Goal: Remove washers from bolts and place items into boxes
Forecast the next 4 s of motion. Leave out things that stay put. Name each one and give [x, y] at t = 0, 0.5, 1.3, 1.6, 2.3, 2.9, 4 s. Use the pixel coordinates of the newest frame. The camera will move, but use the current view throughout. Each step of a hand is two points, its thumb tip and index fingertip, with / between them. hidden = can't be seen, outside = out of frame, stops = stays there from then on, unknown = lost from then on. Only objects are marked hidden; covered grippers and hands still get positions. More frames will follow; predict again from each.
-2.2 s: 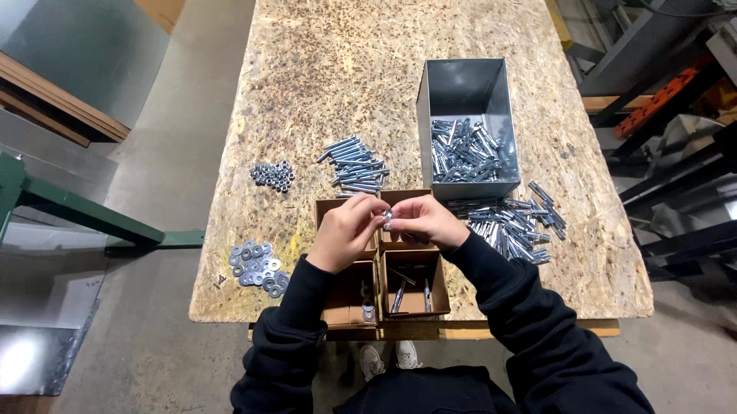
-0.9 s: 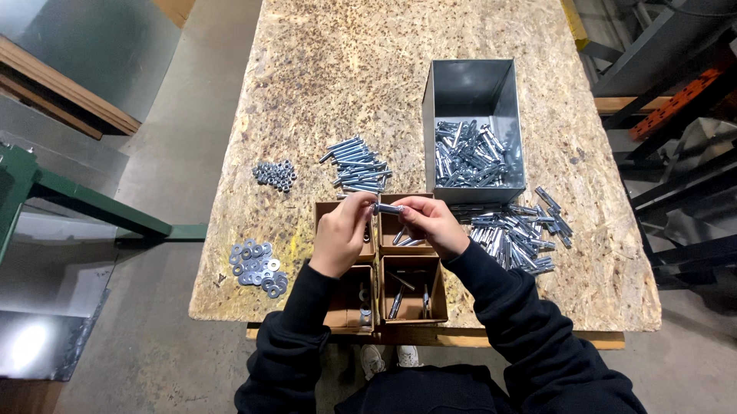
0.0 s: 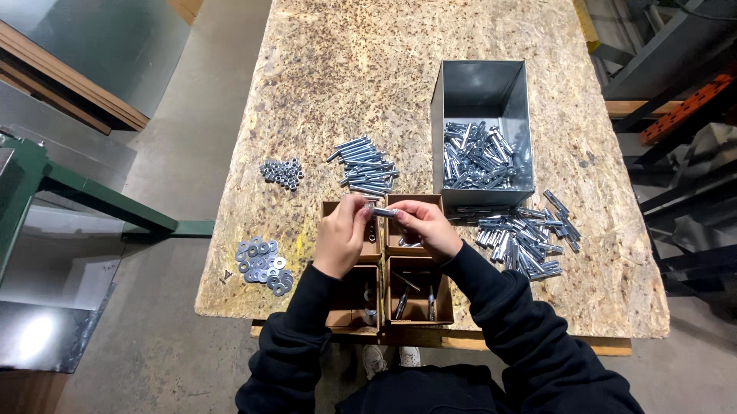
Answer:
steel anchor bolt: [388, 213] [385, 212] [380, 214] [381, 212] [403, 206] [397, 215] [391, 214]
metal anchor sleeve: [385, 213] [382, 212] [375, 213] [378, 212] [402, 205] [395, 215] [388, 213]
left hand: [368, 209]/[371, 203] [368, 205]/[366, 202] [360, 195]/[354, 213] [356, 196]/[358, 205] [354, 234]/[352, 231] [386, 215]/[389, 197] [359, 308]/[358, 289]
right hand: [397, 213]/[385, 211] [393, 212]/[383, 211] [388, 212]/[377, 210] [389, 212]/[379, 210] [412, 208]/[402, 203] [403, 213]/[392, 211] [401, 214]/[391, 211]

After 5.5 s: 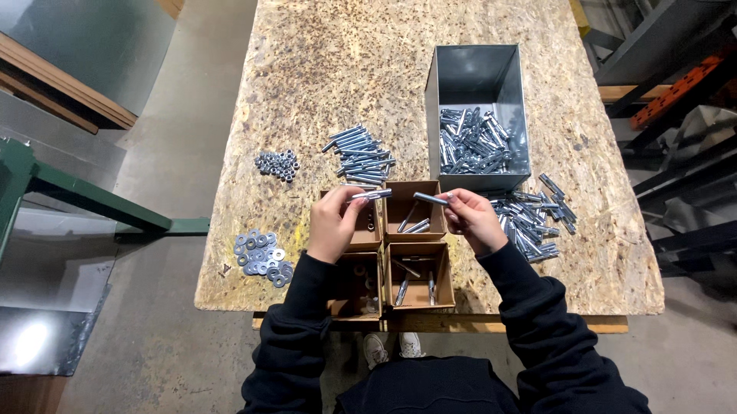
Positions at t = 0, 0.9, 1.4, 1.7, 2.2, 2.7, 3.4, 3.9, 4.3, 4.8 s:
steel anchor bolt: [433, 199] [463, 206] [445, 204] [423, 203] hidden hidden hidden hidden hidden hidden
steel anchor bolt: hidden hidden hidden hidden hidden hidden hidden hidden [479, 136] [447, 163]
metal anchor sleeve: hidden hidden hidden hidden hidden hidden hidden hidden [479, 136] [445, 163]
left hand: [366, 199]/[366, 194] [426, 268]/[428, 263] [428, 213]/[428, 208] [410, 206]/[407, 207] [416, 206]/[413, 207] [396, 187]/[403, 185] [443, 135]/[446, 136] [430, 139]/[432, 140] [434, 134]/[437, 127] [431, 170]/[436, 156]
right hand: [449, 196]/[437, 197] [475, 201]/[469, 200] [443, 201]/[440, 199] [494, 195]/[494, 177] [533, 202]/[532, 191] [544, 177]/[546, 167] [505, 141]/[507, 130] [490, 161]/[486, 158] [484, 144]/[480, 138] [441, 172]/[438, 159]

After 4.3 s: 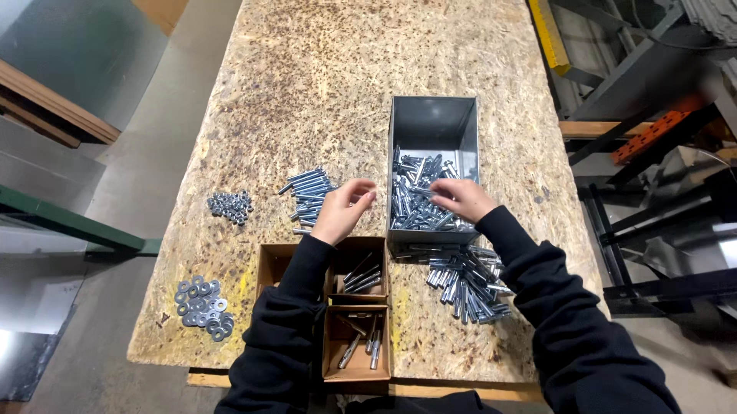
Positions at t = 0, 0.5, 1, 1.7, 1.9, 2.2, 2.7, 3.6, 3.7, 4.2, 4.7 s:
steel anchor bolt: [428, 192] [374, 236] [337, 255] [307, 283] [306, 276] [310, 271] [335, 261] [330, 274] [326, 277] [315, 284] [300, 284]
metal anchor sleeve: [428, 192] [372, 236] [334, 258] [306, 282] [304, 276] [306, 271] [331, 261] [326, 274] [323, 277] [310, 284] [297, 284]
left hand: [373, 196]/[377, 188] [354, 245]/[360, 230] [303, 275]/[305, 264] [292, 277]/[293, 273] [290, 270]/[289, 271] [286, 268]/[290, 279] [307, 258]/[310, 254] [306, 275]/[308, 264] [306, 279]/[308, 269] [285, 275]/[289, 294] [268, 273]/[273, 295]
right hand: [433, 201]/[429, 194] [370, 243]/[367, 229] [339, 248]/[338, 241] [307, 286]/[300, 280] [309, 277]/[301, 274] [316, 268]/[308, 260] [344, 253]/[335, 247] [338, 267]/[330, 259] [333, 269]/[325, 261] [321, 279]/[314, 272] [305, 279]/[297, 270]

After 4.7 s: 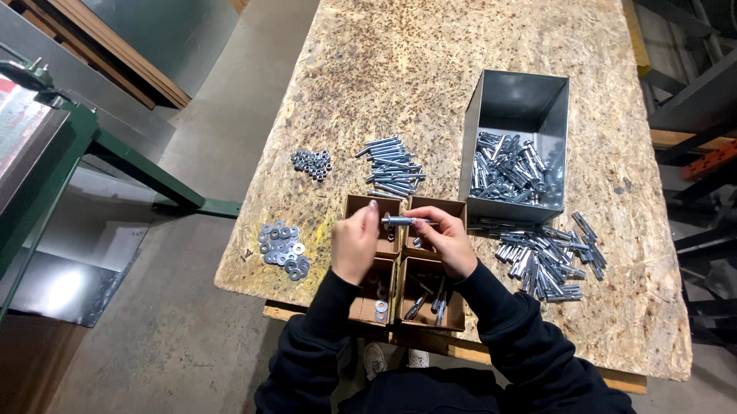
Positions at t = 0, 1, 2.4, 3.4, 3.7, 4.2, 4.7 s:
steel anchor bolt: [407, 221] [417, 217] [447, 234] [503, 225] [489, 229] [468, 219] hidden
metal anchor sleeve: [403, 221] [413, 217] [441, 233] [421, 304] hidden hidden hidden
left hand: [376, 208]/[374, 232] [403, 232]/[395, 191] [436, 247]/[437, 209] [432, 294]/[433, 292] [444, 241]/[446, 227] [452, 217]/[452, 212] [438, 223]/[441, 227]
right hand: [412, 217]/[404, 208] [429, 218]/[419, 212] [463, 232]/[447, 226] [528, 227]/[509, 219] [511, 229]/[496, 222] [492, 223]/[488, 211] [560, 227]/[559, 216]

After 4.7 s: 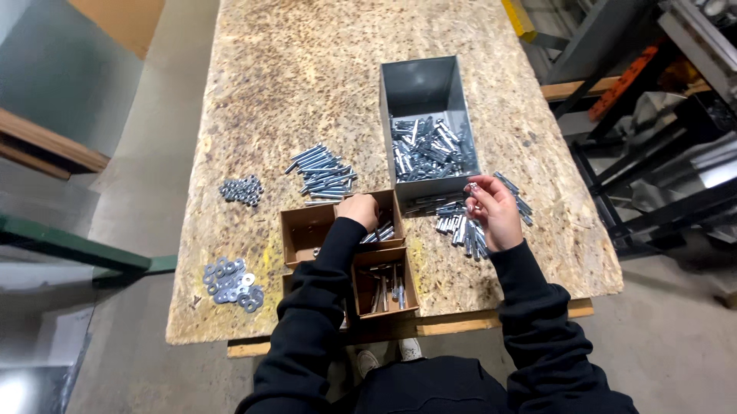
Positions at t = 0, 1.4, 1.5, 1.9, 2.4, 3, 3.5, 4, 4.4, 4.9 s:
steel anchor bolt: hidden hidden hidden hidden [438, 141] [405, 162] [349, 208] [332, 235] [323, 240] [320, 235]
metal anchor sleeve: hidden hidden hidden hidden hidden [405, 162] [346, 208] [331, 235] [321, 240] [318, 236]
left hand: [375, 215]/[379, 219] [401, 155]/[404, 155] [400, 152]/[403, 153] [401, 154]/[405, 155] [409, 152]/[414, 150] [405, 160]/[404, 153] [334, 201]/[327, 222] [316, 230]/[319, 232] [300, 232]/[307, 257] [297, 236]/[297, 232]
right hand: [473, 188]/[470, 179] [431, 158]/[427, 148] [434, 171]/[426, 161] [428, 179]/[428, 168] [430, 152]/[435, 143] [410, 172]/[399, 171] [353, 213]/[344, 209] [334, 243]/[327, 234] [326, 247]/[318, 236] [320, 242]/[313, 231]

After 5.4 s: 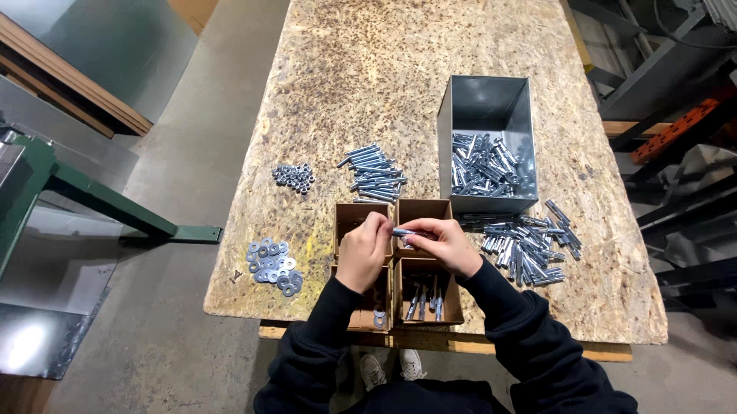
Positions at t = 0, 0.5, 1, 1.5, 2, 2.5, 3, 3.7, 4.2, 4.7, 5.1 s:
steel anchor bolt: [405, 232] [401, 233] [403, 225] [399, 223] [398, 209] [423, 199] [417, 207] [423, 215] [430, 227] [452, 231] [485, 211]
metal anchor sleeve: [403, 232] [397, 233] [401, 225] [395, 223] [397, 209] [422, 198] [415, 206] [421, 214] [428, 226] [446, 228] [432, 255]
flat steel washer: hidden hidden hidden hidden [383, 207] [410, 194] [403, 204] hidden hidden hidden hidden
left hand: [389, 227]/[389, 225] [384, 214]/[376, 230] [380, 217]/[383, 213] [376, 203]/[368, 228] [377, 197]/[371, 213] [363, 230]/[361, 223] [391, 214]/[390, 194] [365, 286]/[366, 272] [379, 255]/[377, 251] [445, 229]/[445, 224] [420, 239]/[419, 239]
right hand: [405, 239]/[398, 227] [396, 239]/[391, 225] [395, 231]/[391, 218] [391, 227]/[386, 213] [392, 215]/[387, 200] [417, 203]/[416, 189] [411, 215]/[409, 202] [421, 221]/[416, 210] [437, 230]/[428, 218] [455, 234]/[446, 222] [491, 217]/[484, 209]

